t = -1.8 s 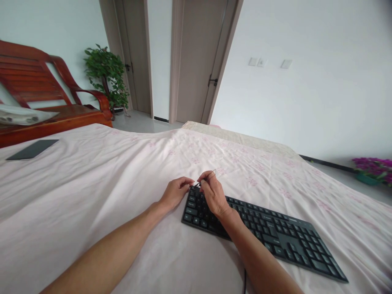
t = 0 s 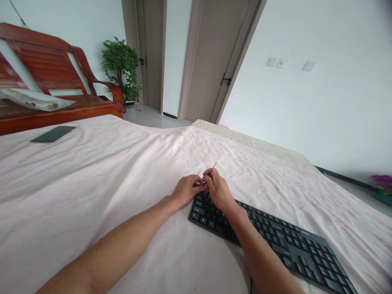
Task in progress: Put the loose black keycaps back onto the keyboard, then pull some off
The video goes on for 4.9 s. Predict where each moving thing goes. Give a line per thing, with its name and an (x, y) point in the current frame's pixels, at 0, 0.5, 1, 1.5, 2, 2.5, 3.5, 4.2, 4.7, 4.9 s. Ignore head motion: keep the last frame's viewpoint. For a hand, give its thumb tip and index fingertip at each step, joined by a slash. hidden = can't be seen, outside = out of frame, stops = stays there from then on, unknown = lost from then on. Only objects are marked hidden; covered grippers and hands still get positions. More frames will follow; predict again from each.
wire keycap puller: (209, 176) (210, 180) (215, 182) (212, 178) (209, 178) (213, 180) (210, 178) (211, 177) (209, 180) (205, 181)
left hand: (205, 188)/(204, 186) (204, 189)/(203, 184) (203, 193)/(203, 183) (200, 187)/(205, 187) (203, 187)/(205, 187) (203, 188)/(204, 187) (198, 188)/(203, 187) stops
right hand: (208, 176)/(205, 175) (212, 178)/(208, 176) (216, 180)/(212, 179) (214, 175)/(211, 174) (209, 179)/(206, 176) (213, 180)/(210, 179) (209, 178)/(206, 179) (212, 176)/(207, 177) (208, 180)/(203, 183) (205, 183)/(199, 186)

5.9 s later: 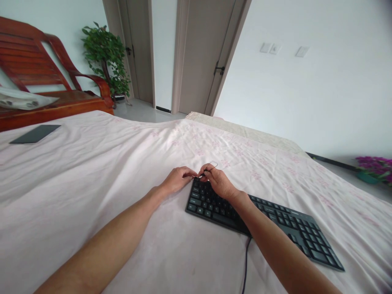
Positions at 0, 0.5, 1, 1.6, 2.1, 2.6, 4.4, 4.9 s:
black wired keyboard: (260, 221) (260, 221) (260, 221) (260, 221) (260, 221) (260, 221) (268, 223) (261, 231)
black keycap: hidden hidden hidden hidden (199, 174) hidden (215, 178) (215, 178)
left hand: (193, 178)/(198, 177) (193, 178)/(195, 180) (201, 181)/(203, 180) (201, 179)/(205, 174) (200, 179)/(203, 172) (200, 176)/(200, 174) (208, 176)/(209, 169) (209, 177)/(208, 174)
right hand: (205, 173)/(200, 175) (200, 173)/(195, 175) (204, 167)/(199, 174) (211, 165)/(203, 170) (212, 165)/(204, 169) (202, 176)/(195, 176) unknown

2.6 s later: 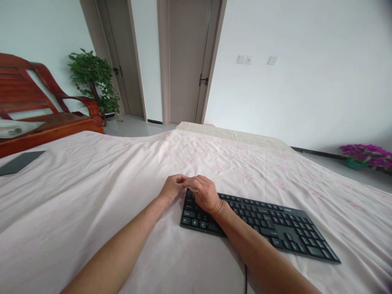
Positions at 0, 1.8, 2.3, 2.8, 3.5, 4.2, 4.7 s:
black wired keyboard: (255, 222) (260, 225) (256, 234) stops
wire keycap puller: (192, 189) hidden hidden hidden (291, 202) (211, 189) (202, 189)
left hand: (191, 186)/(192, 183) (198, 185)/(199, 178) (199, 186)/(199, 182) (204, 187)/(205, 186) (201, 180)/(200, 182) (196, 186)/(196, 188) (196, 187)/(195, 192)

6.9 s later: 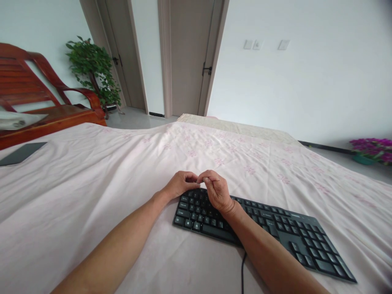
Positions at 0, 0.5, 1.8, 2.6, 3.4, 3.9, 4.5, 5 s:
wire keycap puller: (207, 180) (210, 175) hidden hidden hidden hidden (335, 218) (277, 196)
black keycap: hidden (199, 180) (201, 180) (206, 181) stops
left hand: (201, 186)/(201, 184) (198, 183)/(199, 181) (202, 183)/(200, 164) (194, 178)/(197, 173) (202, 181)/(204, 179) (202, 182)/(203, 180) (191, 170)/(195, 172) (187, 171)/(192, 170)
right hand: (206, 177)/(199, 182) (214, 168)/(206, 175) (205, 179)/(205, 179) (210, 181)/(209, 180) (212, 183)/(211, 181) (212, 184)/(210, 179) (283, 190)/(285, 198) (275, 179)/(268, 186)

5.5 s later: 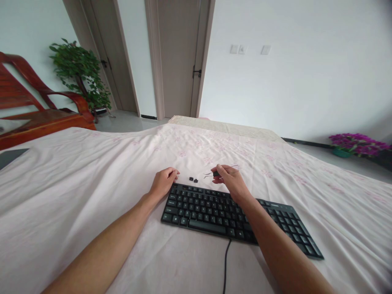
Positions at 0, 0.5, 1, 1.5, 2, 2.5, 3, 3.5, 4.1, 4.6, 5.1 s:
wire keycap puller: (217, 173) (213, 173) (211, 174) (211, 174) (210, 174) (210, 174) (208, 174) (208, 173) (209, 171) (211, 170) (214, 167)
right hand: (217, 165)/(213, 172) (214, 169)/(214, 171) (213, 169)/(212, 172) (212, 170)/(211, 173) (212, 171)/(211, 173) (213, 171)/(211, 173) (210, 172)/(208, 173) (211, 172)/(207, 172) (211, 171)/(206, 170) (213, 170)/(208, 168) (216, 167)/(213, 166)

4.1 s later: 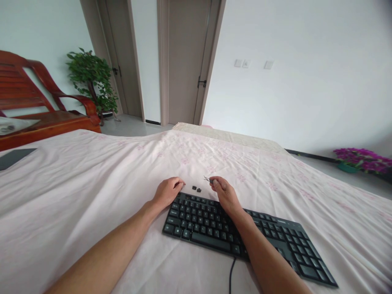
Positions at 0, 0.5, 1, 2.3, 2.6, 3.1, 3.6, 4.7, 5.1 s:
wire keycap puller: (213, 181) (215, 180) (218, 177) (202, 190) (199, 186) (199, 186) (199, 190) stops
left hand: (182, 184)/(186, 186) (182, 184)/(186, 186) (181, 185)/(185, 186) (188, 190)/(192, 193) (188, 191)/(191, 193) (189, 196)/(194, 196) (194, 197)/(197, 200) (193, 197)/(195, 192) (193, 194)/(195, 192)
right hand: (215, 181)/(210, 180) (217, 180)/(212, 178) (221, 178)/(217, 177) (200, 185)/(197, 193) (194, 184)/(192, 192) (195, 183)/(193, 191) (196, 187)/(193, 194) (199, 187)/(193, 193) (202, 186)/(196, 193)

